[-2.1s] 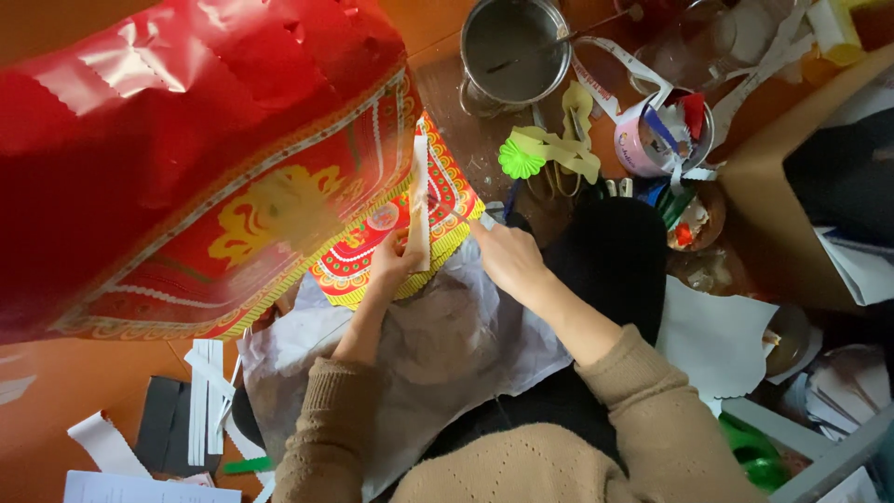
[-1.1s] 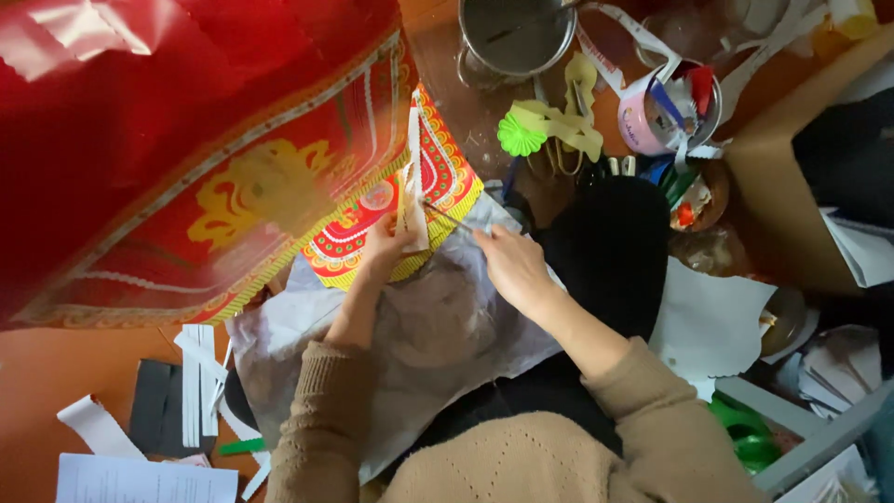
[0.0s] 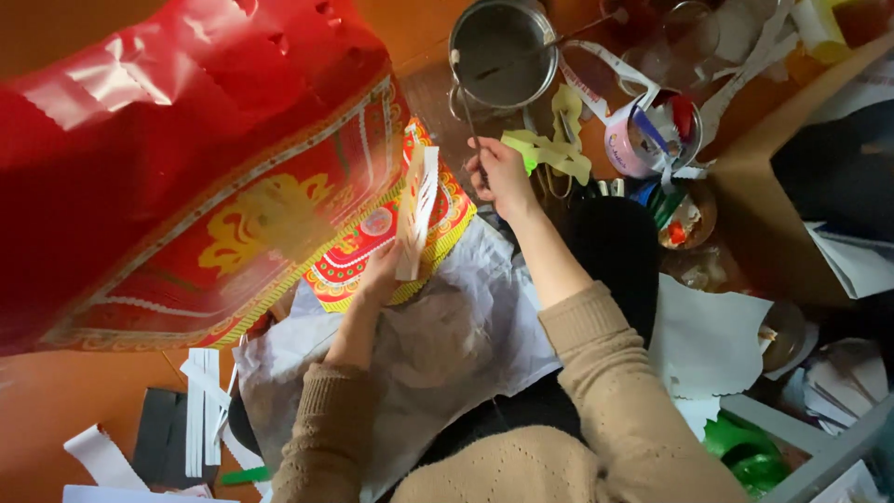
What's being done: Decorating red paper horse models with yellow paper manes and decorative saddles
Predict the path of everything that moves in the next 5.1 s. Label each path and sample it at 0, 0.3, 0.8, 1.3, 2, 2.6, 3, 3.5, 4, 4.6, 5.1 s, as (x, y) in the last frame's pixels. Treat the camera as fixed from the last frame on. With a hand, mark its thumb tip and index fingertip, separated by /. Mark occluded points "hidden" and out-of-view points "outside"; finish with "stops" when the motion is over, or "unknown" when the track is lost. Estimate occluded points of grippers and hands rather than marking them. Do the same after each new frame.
yellow fringed paper mane strip: (418, 212) (411, 212) (409, 215) (412, 214) (415, 211) (418, 205) (413, 208) (453, 276) (478, 444) (487, 406) outside
thin wooden glue stick: (471, 126) (451, 211) (427, 203) (443, 185) (426, 269) (455, 288) hidden hidden hidden hidden hidden
left hand: (407, 238)/(412, 239) (408, 242)/(412, 247) (413, 246)/(415, 252) (406, 248)/(409, 254) (386, 222)/(418, 223) (409, 243)/(411, 228) (402, 256)/(406, 243) (449, 327)/(466, 294) (443, 407)/(432, 355) (449, 434)/(434, 431) outside
right hand: (484, 149)/(471, 139) (483, 248)/(464, 231) (447, 228)/(452, 227) (442, 203)/(464, 224) (471, 315)/(451, 295) (504, 332)/(478, 312) (541, 118)/(550, 130) (452, 336)/(464, 353) outside (566, 410)/(575, 394) outside

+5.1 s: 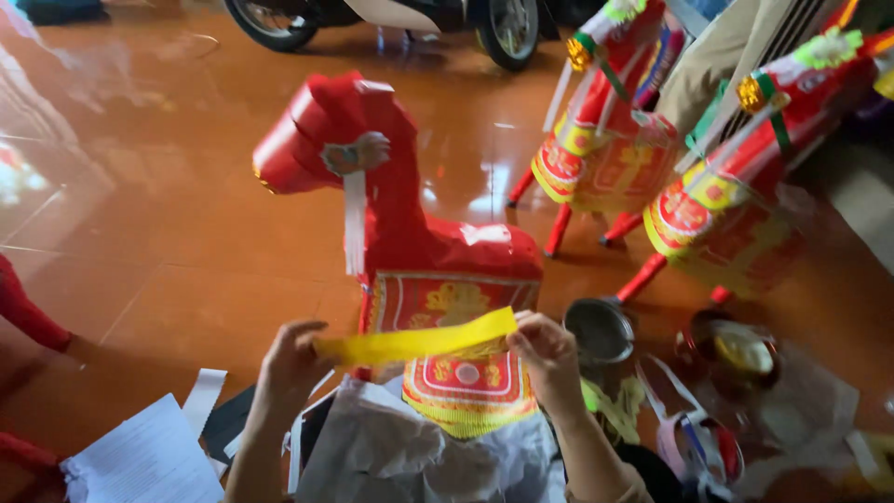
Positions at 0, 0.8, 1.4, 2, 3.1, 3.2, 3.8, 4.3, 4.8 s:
yellow fringed paper mane strip: (416, 342) (387, 68) (411, 90) (418, 90) (400, 116) (400, 114) stops
left hand: (335, 360)/(326, 330) (312, 78)/(308, 43) (329, 77)/(324, 66) (334, 84)/(333, 77) (333, 82)/(333, 80) (332, 81)/(334, 79) (337, 79)/(334, 78) (336, 83)/(332, 80) (330, 78)/(330, 77)
right hand: (509, 336)/(511, 341) (474, 51)/(485, 33) (488, 94)/(487, 81) (492, 104)/(492, 89) (433, 189)/(430, 182) (427, 189)/(426, 180) (417, 185)/(419, 179) stops

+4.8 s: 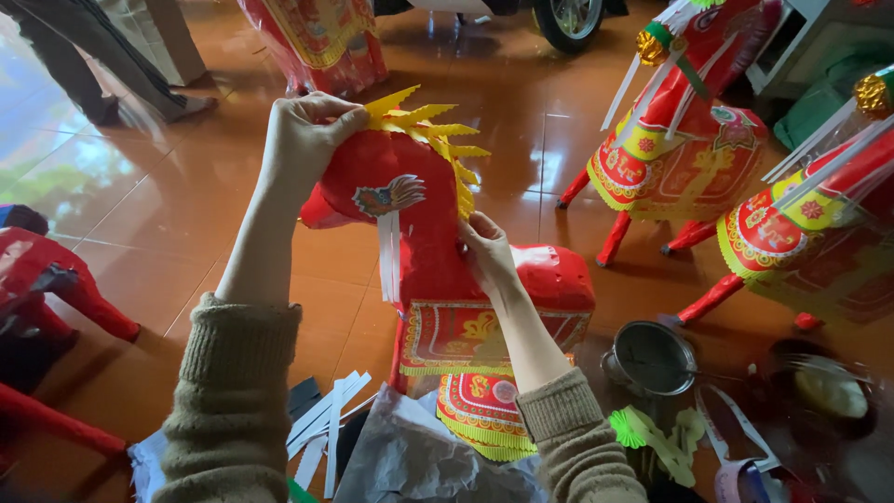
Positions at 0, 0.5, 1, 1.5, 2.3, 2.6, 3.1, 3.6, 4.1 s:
yellow fringed paper mane strip: (439, 138) (433, 136) (435, 138) (424, 143) (416, 140) (426, 140) (427, 138) (429, 139) (399, 113)
left hand: (367, 112)/(368, 109) (367, 112)/(366, 108) (369, 124)/(366, 118) (341, 127)/(354, 104) (359, 125)/(355, 120) (355, 121)/(358, 122) (358, 120)/(346, 116) (344, 127)/(345, 122) (271, 117)/(270, 105)
right hand: (462, 220)/(458, 213) (459, 230)/(461, 216) (458, 225)/(470, 197) (527, 291)/(525, 277) (593, 376)/(590, 368) (588, 379)/(582, 373) (590, 384)/(584, 378) (587, 389)/(580, 383) (582, 396)/(578, 391)

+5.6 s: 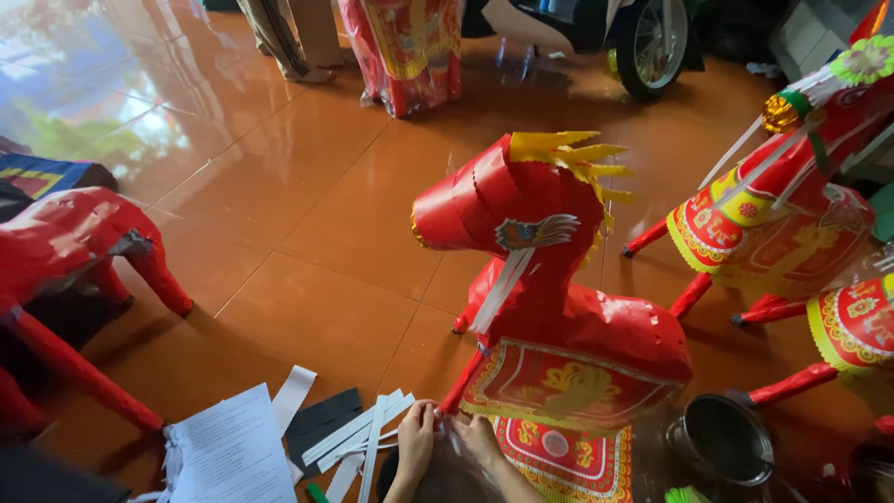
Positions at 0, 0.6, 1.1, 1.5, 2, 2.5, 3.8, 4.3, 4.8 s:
unfinished red paper horse: (548, 314) (549, 311) (584, 299) (658, 267) (656, 300) (663, 355) (638, 362) stops
left hand: (430, 405)/(439, 407) (431, 405)/(444, 410) (436, 407)/(440, 403) (500, 398)/(508, 357) (590, 443)/(580, 413) (534, 472)/(525, 457) (464, 420)/(456, 402) (551, 324)/(568, 284) (394, 226)/(398, 216)
right hand: (442, 414)/(442, 425) (445, 405)/(449, 420) (493, 430)/(497, 431) (579, 461)/(564, 444) (614, 451)/(619, 429) (601, 467)/(621, 463) (696, 471)/(696, 483) (722, 500)/(718, 476) (691, 495)/(677, 495)

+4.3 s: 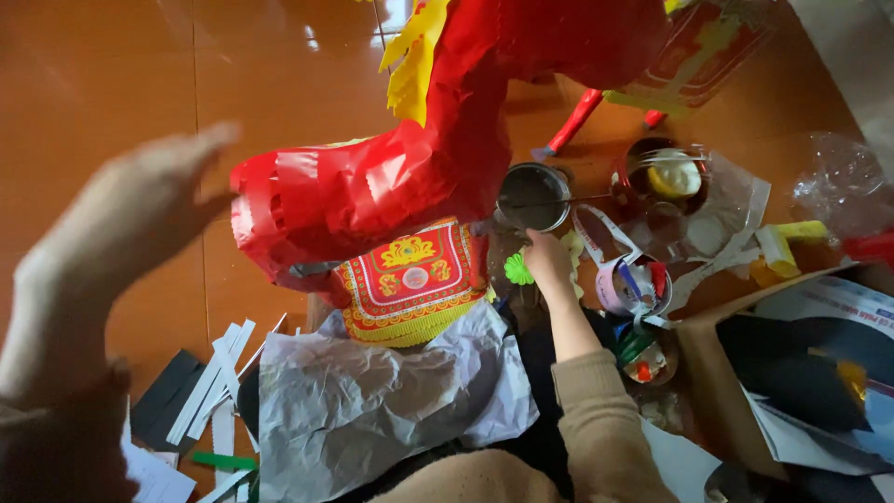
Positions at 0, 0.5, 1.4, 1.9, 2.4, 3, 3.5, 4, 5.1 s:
thin wooden glue stick: hidden (510, 238) (534, 140) (554, 130) (498, 166) (291, 282) (479, 248) (290, 278) (380, 255)
unfinished red paper horse: (426, 168) (426, 168) (422, 151) (417, 159) (424, 156) (457, 143) (446, 148) (454, 152) (435, 153)
left hand: (238, 196)/(229, 131) outside (321, 296)/(318, 278) (331, 300)/(325, 281) (345, 303)/(322, 277) (345, 301)/(326, 280) (345, 299)/(325, 280) (345, 302)/(333, 288) (349, 301)/(333, 288)
right hand: (533, 248)/(529, 229) (514, 255)/(505, 260) (541, 234)/(531, 210) (546, 225)/(542, 206) (505, 240)/(510, 231) (325, 317)/(326, 312) (482, 297)/(478, 287) (319, 319)/(320, 311) (404, 295)/(397, 293)

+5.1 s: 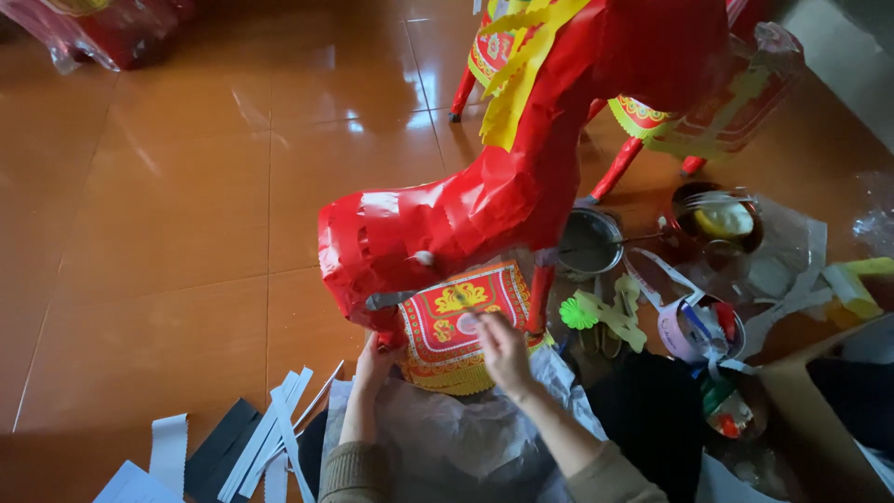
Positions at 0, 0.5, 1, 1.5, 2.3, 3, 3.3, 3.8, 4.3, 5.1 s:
thin wooden glue stick: (450, 288) (487, 283) (578, 258) (544, 294) (499, 342) (481, 332) (475, 304) (474, 296) (483, 315) (604, 293)
unfinished red paper horse: (496, 196) (488, 198) (485, 206) (480, 210) stops
left hand: (409, 344)/(392, 332) (407, 347)/(391, 333) (404, 350)/(390, 333) (394, 352)/(381, 339) (458, 385)/(454, 352) (448, 387)/(446, 362) (448, 386)/(445, 365) (448, 385)/(447, 363) (446, 383)/(446, 363) (458, 367)/(459, 362)
right hand: (475, 327)/(467, 326) (495, 321)/(495, 319) (580, 304)/(573, 296) (590, 279)/(583, 274) (538, 370)/(522, 354) (515, 353)/(500, 344) (490, 332)/(483, 310) (493, 318)/(484, 305) (514, 343)/(500, 329) (616, 332)/(611, 321)

